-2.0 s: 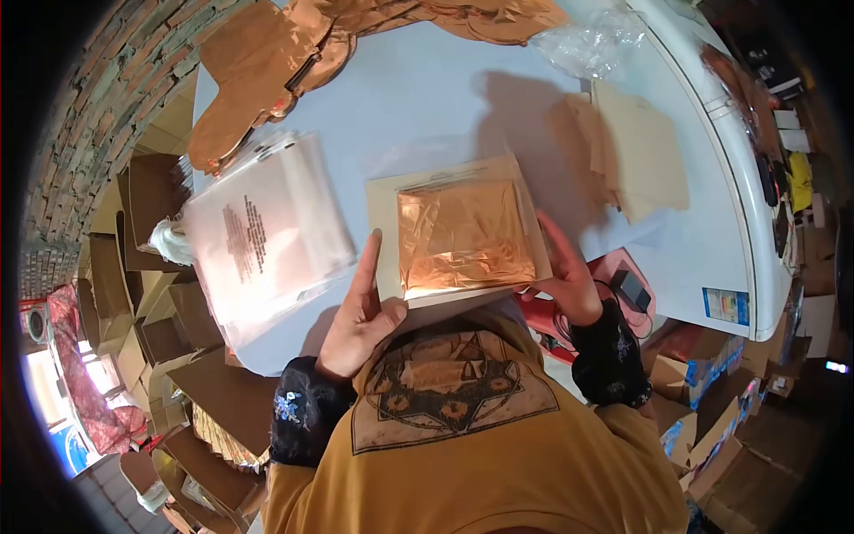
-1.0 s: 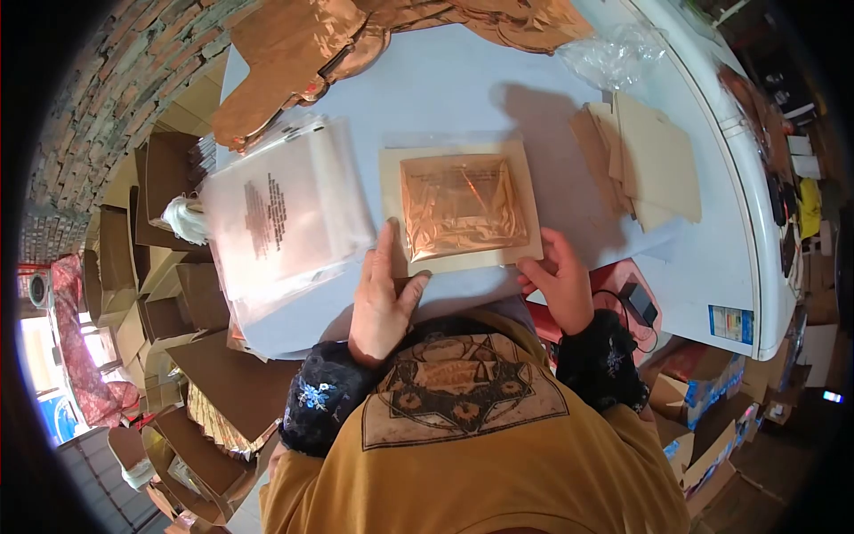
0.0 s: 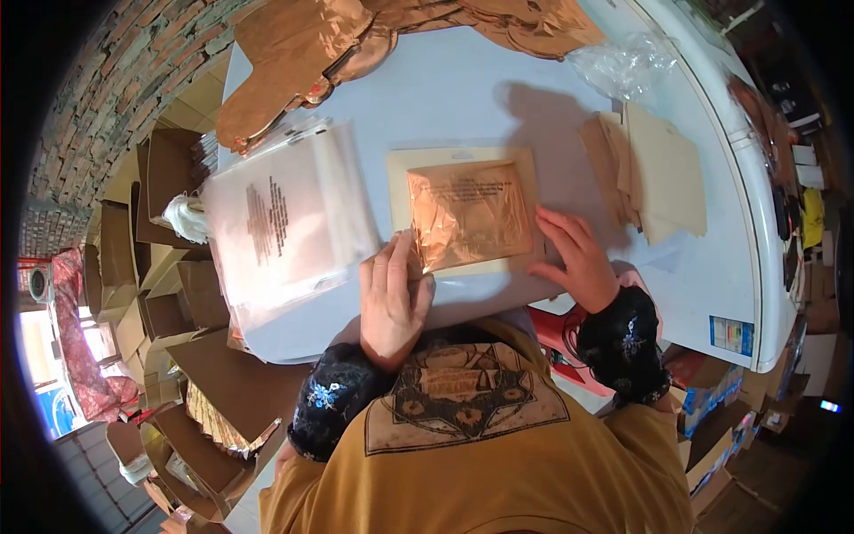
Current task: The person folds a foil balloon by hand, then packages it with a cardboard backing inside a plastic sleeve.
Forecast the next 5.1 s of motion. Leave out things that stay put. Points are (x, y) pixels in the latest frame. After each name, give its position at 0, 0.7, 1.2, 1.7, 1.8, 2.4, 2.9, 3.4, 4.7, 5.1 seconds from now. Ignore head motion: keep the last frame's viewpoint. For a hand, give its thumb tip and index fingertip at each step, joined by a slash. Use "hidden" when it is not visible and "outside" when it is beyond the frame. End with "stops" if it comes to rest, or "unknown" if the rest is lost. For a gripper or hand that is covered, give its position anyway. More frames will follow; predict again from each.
copper foil balloon with cardboard backing in a clear sleeve: (466, 212) (466, 209) (467, 238) (489, 268) (491, 268) (492, 268) (481, 266) (482, 262) (476, 277) (475, 289)
left hand: (422, 282)/(407, 233) (419, 275)/(399, 222) (405, 214)/(403, 175) (432, 202)/(423, 212) (432, 202)/(423, 218) (467, 189)/(461, 186) (509, 191)/(495, 191) (497, 182)/(489, 179) (429, 347)/(437, 347) (428, 352)/(432, 359)
right hand: (535, 269)/(540, 218) (532, 265)/(534, 211) (543, 278)/(546, 234) (536, 302)/(539, 283) (537, 304)/(539, 282) (534, 307)/(530, 298) (530, 308)/(527, 298) (530, 309)/(526, 303) (518, 321)/(515, 313) (511, 338)/(503, 331)

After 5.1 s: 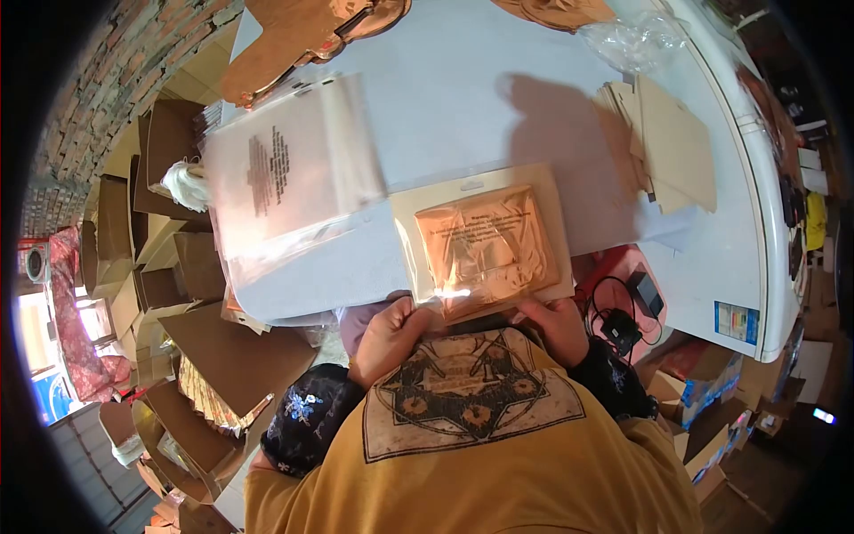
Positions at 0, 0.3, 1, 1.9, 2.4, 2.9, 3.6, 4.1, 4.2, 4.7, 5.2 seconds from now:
copper foil balloon with cardboard backing in a clear sleeve: (484, 247) (483, 246) (480, 236) (490, 229) (500, 228) (489, 230) stops
left hand: (432, 312)/(437, 321) (426, 311)/(430, 320) (427, 296)/(443, 308) (377, 222)/(375, 217) (456, 160)/(445, 171) (467, 149)/(464, 161) (488, 157)/(471, 163) (483, 165)/(471, 168) (484, 166)/(473, 166) (485, 150)/(486, 160) (467, 154)/(479, 156)

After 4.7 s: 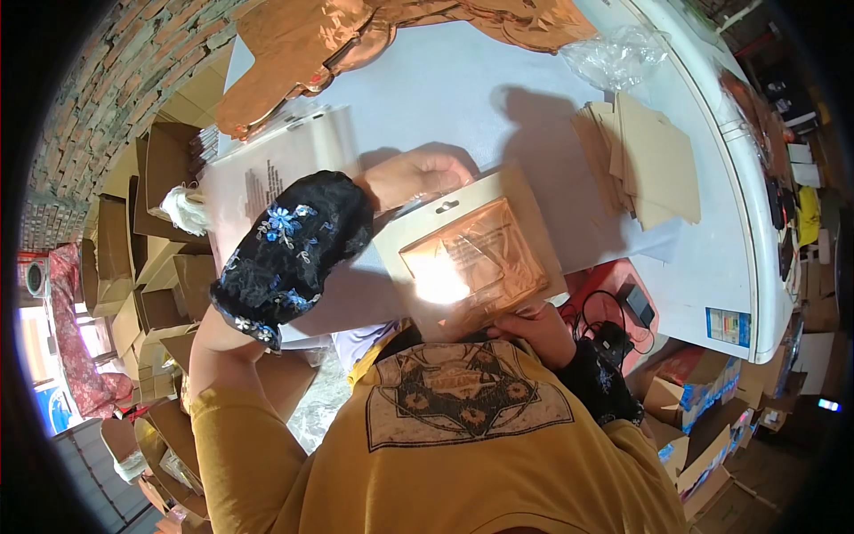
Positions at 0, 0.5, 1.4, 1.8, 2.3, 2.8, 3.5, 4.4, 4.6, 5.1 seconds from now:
copper foil balloon with cardboard backing in a clear sleeve: (471, 255) (471, 254) (478, 228) (463, 198) (463, 194) (461, 193) (457, 189) (457, 181) stops
left hand: (466, 182)/(468, 190) (451, 185)/(462, 187) (487, 156)/(477, 162) (478, 125)/(470, 106) (442, 248)/(421, 176) (439, 252)/(434, 203) (429, 270)/(430, 240) (438, 256)/(396, 209) (441, 243)/(400, 197) (454, 235)/(403, 179)
right hand: (499, 318)/(489, 309) (499, 319)/(489, 311) (494, 285)/(481, 280) (489, 288)/(480, 295) (520, 252)/(538, 221) (520, 255)/(534, 226) (492, 254)/(498, 223) (477, 251)/(476, 209) (474, 248)/(472, 205) (473, 246)/(469, 203)

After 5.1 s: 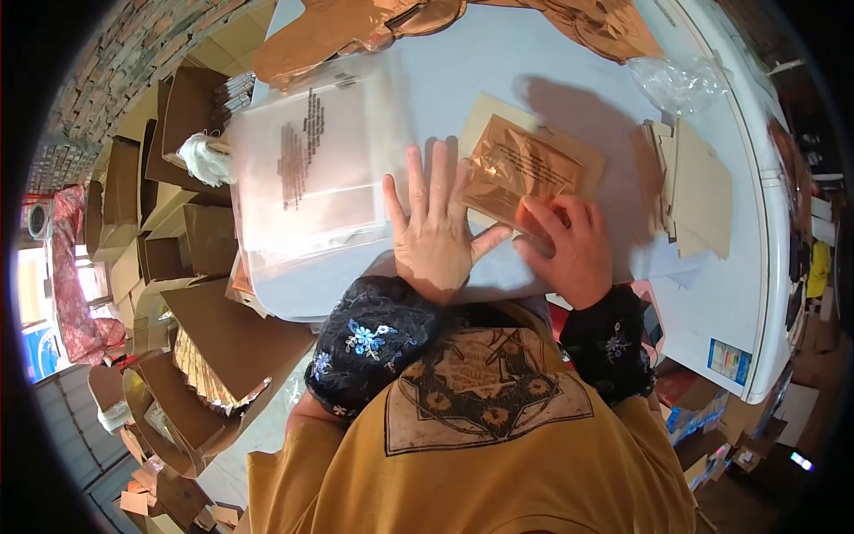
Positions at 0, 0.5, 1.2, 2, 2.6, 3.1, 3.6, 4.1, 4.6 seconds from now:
copper foil balloon with cardboard backing in a clear sleeve: (526, 171) (528, 167) (526, 164) (524, 164) (529, 163) (532, 170) (528, 172) (520, 168) (508, 164)
left hand: (507, 229)/(464, 162) (493, 218)/(473, 171) (502, 217)/(475, 161) (501, 217)/(480, 183) (495, 215)/(505, 170) (480, 210)/(482, 203) (483, 221)/(493, 200) (492, 229)/(500, 200) (502, 231)/(520, 197)
right hand: (523, 244)/(530, 200) (506, 237)/(512, 173) (521, 214)/(514, 171) (513, 212)/(511, 170) (500, 228)/(512, 177) (523, 248)/(527, 207) (537, 263)/(532, 231) (542, 265)/(535, 231) (551, 254)/(547, 211)

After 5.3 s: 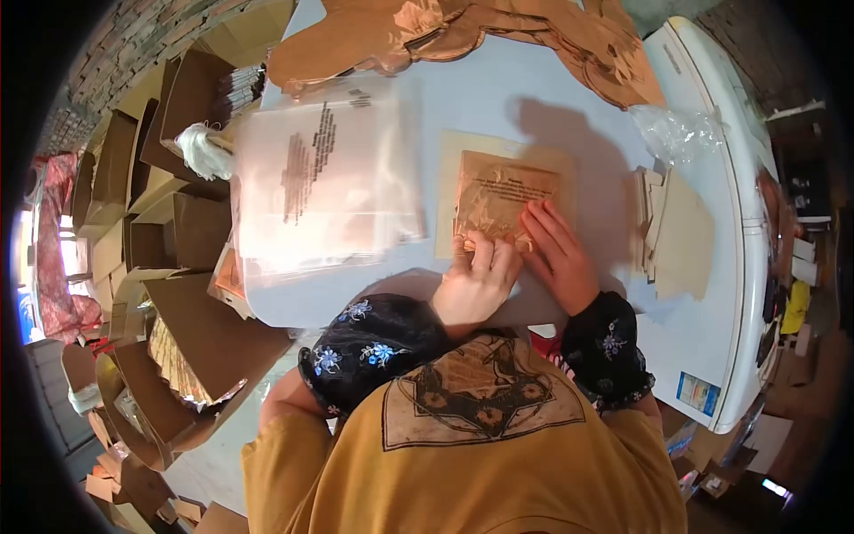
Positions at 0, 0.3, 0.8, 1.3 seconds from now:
copper foil balloon with cardboard backing in a clear sleeve: (506, 199) (510, 191) (519, 186) (526, 183)
left hand: (495, 270)/(502, 236) (506, 256)/(513, 231) (509, 247)/(519, 213) (509, 244)/(521, 217)
right hand: (528, 253)/(526, 215) (533, 240)/(534, 204) (653, 190)/(649, 183) (697, 174)/(698, 173)

